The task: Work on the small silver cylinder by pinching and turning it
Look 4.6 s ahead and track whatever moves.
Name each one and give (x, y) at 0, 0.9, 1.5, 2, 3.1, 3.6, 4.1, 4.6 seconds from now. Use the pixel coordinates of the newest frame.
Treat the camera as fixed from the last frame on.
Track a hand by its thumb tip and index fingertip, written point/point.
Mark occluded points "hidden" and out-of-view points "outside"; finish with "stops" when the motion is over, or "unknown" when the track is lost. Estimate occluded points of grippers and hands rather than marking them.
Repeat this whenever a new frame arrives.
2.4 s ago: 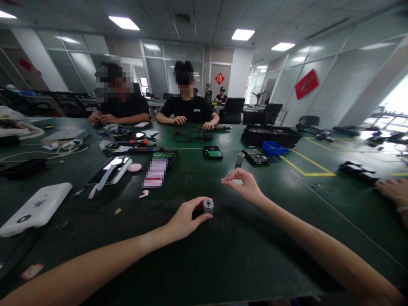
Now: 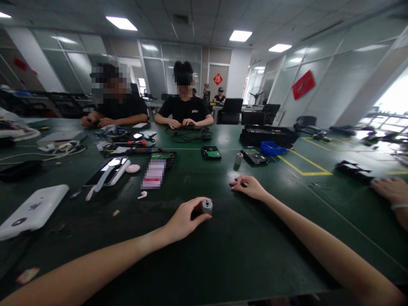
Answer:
right hand: (234, 187)/(240, 187) (205, 204)/(220, 204) (207, 202)/(217, 199) (232, 189)/(232, 183) (207, 204)/(202, 201) (218, 187)/(216, 202) (215, 194)/(213, 193) (205, 220)/(202, 204)

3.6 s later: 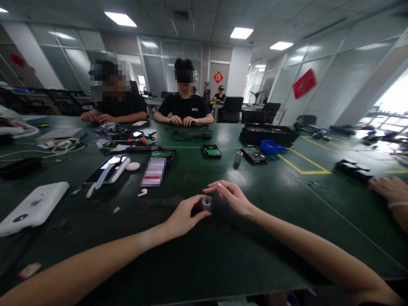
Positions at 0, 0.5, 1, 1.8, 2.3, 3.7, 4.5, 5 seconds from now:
left hand: (210, 213)/(211, 202) (210, 214)/(212, 201) (201, 211)/(206, 200) (198, 184)/(191, 182) (187, 185)/(184, 183) (204, 193)/(207, 195) (196, 183)/(188, 183) (187, 183)/(181, 184)
right hand: (218, 185)/(216, 199) (215, 191)/(213, 191) (205, 217)/(202, 201) stops

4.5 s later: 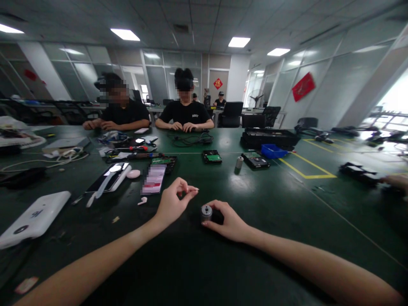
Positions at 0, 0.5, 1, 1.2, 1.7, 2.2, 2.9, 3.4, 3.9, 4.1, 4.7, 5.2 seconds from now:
left hand: (196, 191)/(188, 192) (187, 191)/(180, 192) (206, 205)/(200, 207) (209, 207)/(202, 207) (212, 224)/(204, 199) (212, 224)/(207, 204) (212, 225)/(207, 206) (212, 225)/(211, 210) stops
right hand: (206, 225)/(205, 211) (206, 225)/(205, 211) (205, 226)/(204, 210) (205, 224)/(205, 209) (216, 218)/(213, 201) (205, 210)/(209, 207) (231, 188)/(243, 190) (206, 210)/(222, 213) (206, 212)/(218, 211) (215, 196)/(229, 196) (217, 191)/(230, 193) (236, 190)/(246, 190)

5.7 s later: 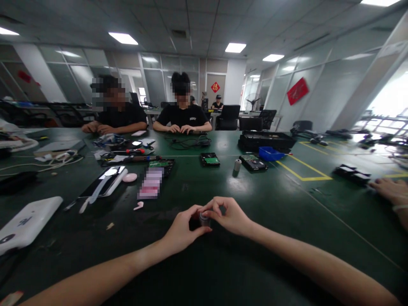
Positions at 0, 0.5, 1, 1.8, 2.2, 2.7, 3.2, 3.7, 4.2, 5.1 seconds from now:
left hand: (212, 228)/(210, 214) (211, 228)/(210, 213) (212, 228)/(210, 214) (209, 227)/(210, 212) (201, 226)/(204, 203) (190, 203)/(194, 191) (198, 195)/(194, 194) (182, 198)/(178, 197) (208, 212)/(203, 208) (207, 212)/(209, 205)
right hand: (205, 212)/(220, 216) (210, 201)/(221, 203) (228, 184)/(243, 187) (208, 209)/(223, 211) (207, 220)/(213, 208) (203, 229)/(200, 212) stops

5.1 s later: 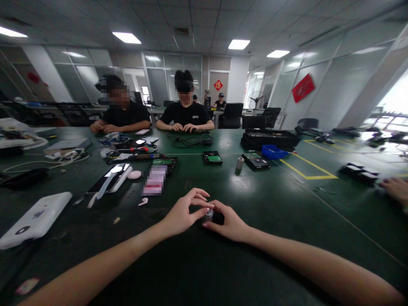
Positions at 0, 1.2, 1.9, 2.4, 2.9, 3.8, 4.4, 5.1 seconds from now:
left hand: (209, 210)/(211, 203) (208, 205)/(203, 202) (211, 224)/(202, 202) (211, 224)/(205, 202) (211, 224)/(211, 211) (211, 223)/(212, 209) stops
right hand: (206, 227)/(204, 211) (206, 227)/(204, 210) (222, 202)/(223, 196) (218, 192)/(226, 191) (234, 193)/(247, 193) (213, 197)/(223, 195) (233, 184)/(243, 186) (209, 207)/(221, 207)

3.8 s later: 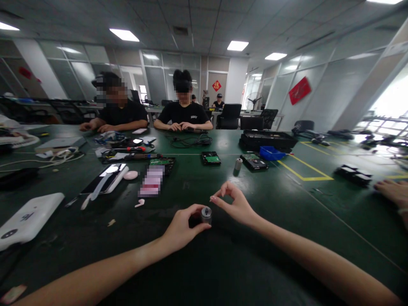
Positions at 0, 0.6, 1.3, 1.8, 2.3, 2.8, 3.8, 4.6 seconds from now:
left hand: (210, 226)/(211, 211) (210, 227)/(212, 211) (209, 226)/(210, 208) (203, 222)/(204, 199) (206, 202)/(201, 198) (181, 195)/(180, 192) (209, 212)/(207, 200) (211, 225)/(211, 209)
right hand: (213, 199)/(223, 197) (232, 185)/(243, 187) (209, 210)/(220, 209) (207, 226)/(209, 205) (205, 226)/(202, 210) (206, 227)/(202, 209) (208, 226)/(204, 203) (209, 206)/(214, 205)

